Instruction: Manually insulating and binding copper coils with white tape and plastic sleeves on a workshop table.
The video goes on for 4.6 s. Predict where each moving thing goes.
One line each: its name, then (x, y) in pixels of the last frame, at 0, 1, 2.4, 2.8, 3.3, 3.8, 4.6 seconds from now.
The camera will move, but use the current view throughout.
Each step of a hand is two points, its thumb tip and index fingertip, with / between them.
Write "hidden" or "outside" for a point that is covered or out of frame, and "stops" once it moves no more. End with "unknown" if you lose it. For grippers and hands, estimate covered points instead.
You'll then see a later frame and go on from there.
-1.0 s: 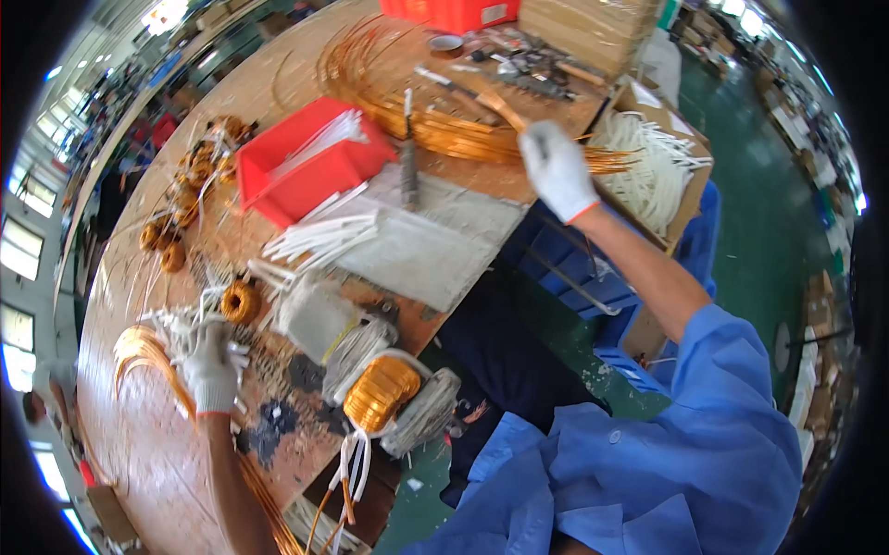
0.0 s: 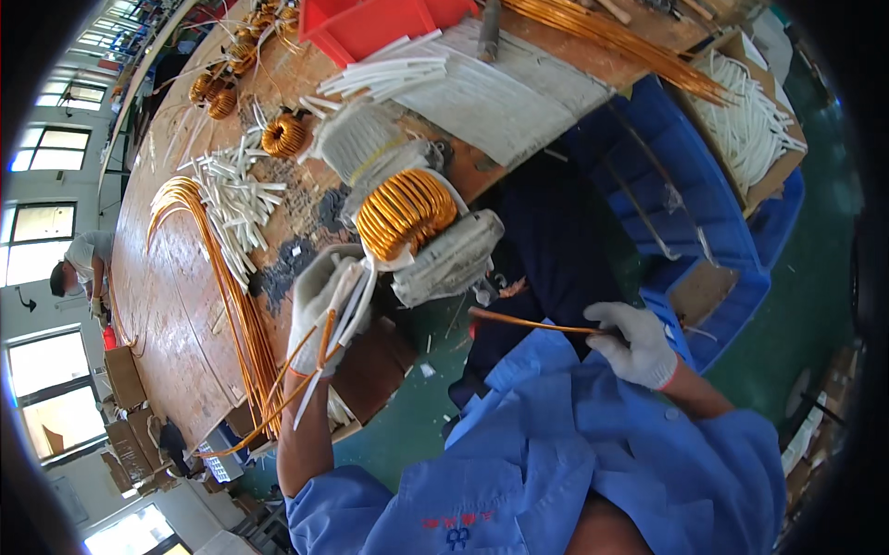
large toroidal copper coil with sleeved leads: (406, 214) (406, 214) (406, 214) (413, 222) (437, 211) (467, 185) (431, 219)
short copper wire lead: (539, 325) (492, 353) (504, 265) (486, 266) (462, 268) (481, 268) (515, 268)
white insulating sleeve: hidden (426, 357) (519, 276) hidden hidden hidden hidden
left hand: (351, 258)/(366, 256) (445, 353)/(455, 316) (406, 326)/(403, 307) (372, 211)/(385, 180) (424, 296)/(412, 259) (412, 313)/(408, 290) (379, 237)/(409, 228)
right hand: (592, 338)/(591, 316) (554, 353)/(546, 336) (557, 316)/(561, 307) (469, 269)/(470, 243) (465, 308)/(470, 294) (337, 300)/(339, 266) outside

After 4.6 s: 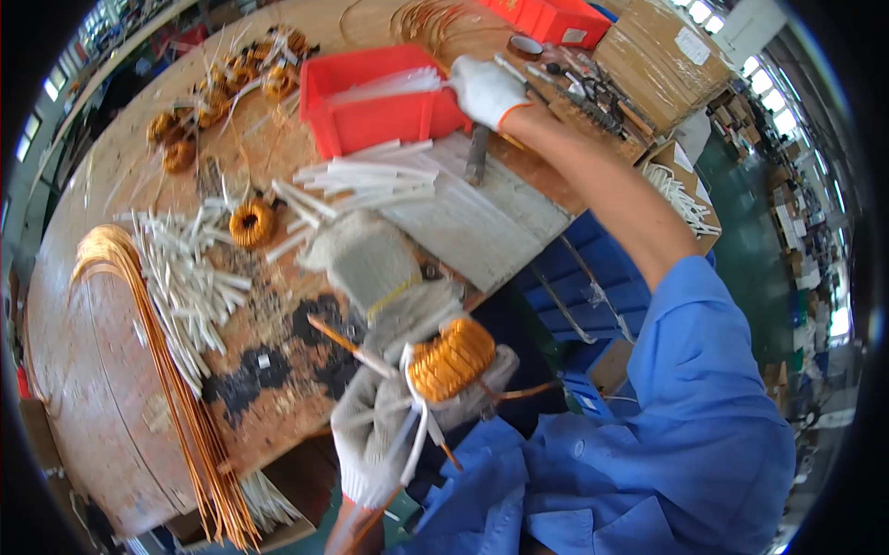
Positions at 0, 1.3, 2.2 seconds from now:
large toroidal copper coil with sleeved leads: (450, 358) (444, 347) (433, 324)
short copper wire lead: (521, 393) (485, 388) hidden
white plastic cable tie: (410, 86) (531, 446) (415, 392)
left hand: (395, 374)/(405, 357) (370, 389)/(362, 362) (397, 395)/(404, 381)
right hand: (455, 84)/(459, 83) (586, 515)/(608, 508) (447, 407)/(435, 400)

